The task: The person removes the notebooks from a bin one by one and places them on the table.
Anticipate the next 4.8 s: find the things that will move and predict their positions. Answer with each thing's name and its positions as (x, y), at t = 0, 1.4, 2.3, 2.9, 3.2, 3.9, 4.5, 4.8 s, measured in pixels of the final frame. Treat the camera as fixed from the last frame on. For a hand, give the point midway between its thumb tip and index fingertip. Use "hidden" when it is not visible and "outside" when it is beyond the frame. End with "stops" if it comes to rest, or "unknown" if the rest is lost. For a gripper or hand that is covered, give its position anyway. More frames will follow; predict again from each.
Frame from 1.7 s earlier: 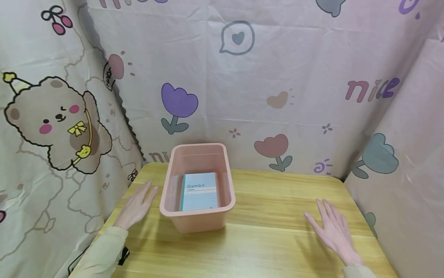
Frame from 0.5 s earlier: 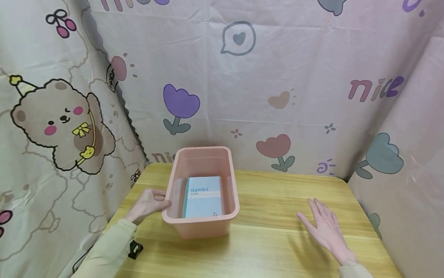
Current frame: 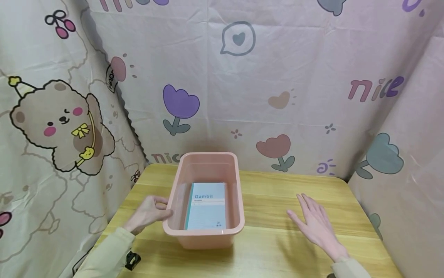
pink plastic bin: (205, 200) (214, 215) stops
blue notebook: (207, 207) (214, 221) stops
left hand: (165, 212) (172, 227) stops
right hand: (291, 204) (218, 184) (198, 192) (197, 203) stops

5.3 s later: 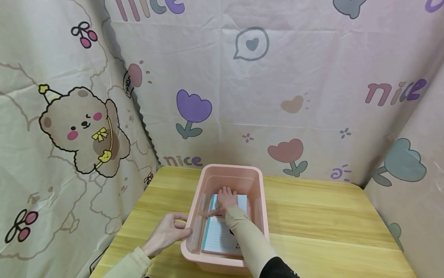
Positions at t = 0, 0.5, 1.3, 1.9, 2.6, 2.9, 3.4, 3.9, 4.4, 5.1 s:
blue notebook: (225, 223) (225, 223) (225, 221) (225, 219) (231, 213) (234, 206) (238, 193) (275, 190) (300, 204) (298, 223)
right hand: (209, 208) (208, 204) (208, 196) (208, 195) (208, 191) (208, 183) (212, 167) (248, 161) (276, 179) (275, 200)

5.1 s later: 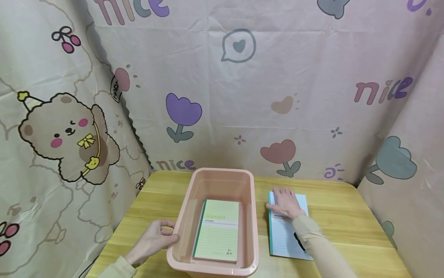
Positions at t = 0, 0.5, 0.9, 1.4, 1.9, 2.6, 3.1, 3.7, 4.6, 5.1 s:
right hand: (268, 202) (266, 205) (266, 201) (264, 199) (264, 198) (262, 194) (253, 188) (213, 190) (200, 191) (203, 200)

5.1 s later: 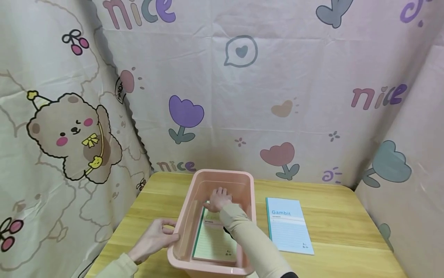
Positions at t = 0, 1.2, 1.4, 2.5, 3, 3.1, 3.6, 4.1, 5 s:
right hand: (204, 200) (199, 214) (199, 214) (200, 213) (200, 213) (200, 213) (200, 212) (199, 212) (201, 209)

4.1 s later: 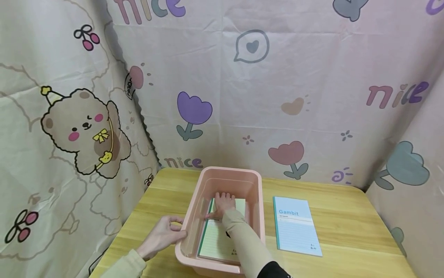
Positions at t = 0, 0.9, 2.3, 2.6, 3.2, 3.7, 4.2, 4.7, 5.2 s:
green notebook: (223, 228) (223, 225) (227, 211) (228, 206) (238, 193) (273, 196) (317, 215) (344, 233) (349, 240)
right hand: (206, 210) (208, 207) (202, 189) (202, 184) (211, 169) (246, 171) (288, 190) (314, 205) (319, 213)

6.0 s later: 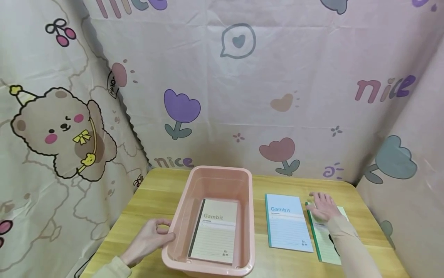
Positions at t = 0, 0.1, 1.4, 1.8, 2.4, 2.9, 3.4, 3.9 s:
right hand: (306, 202) (306, 203) (292, 197) (265, 190) (218, 183) (194, 187) (192, 195) (197, 198)

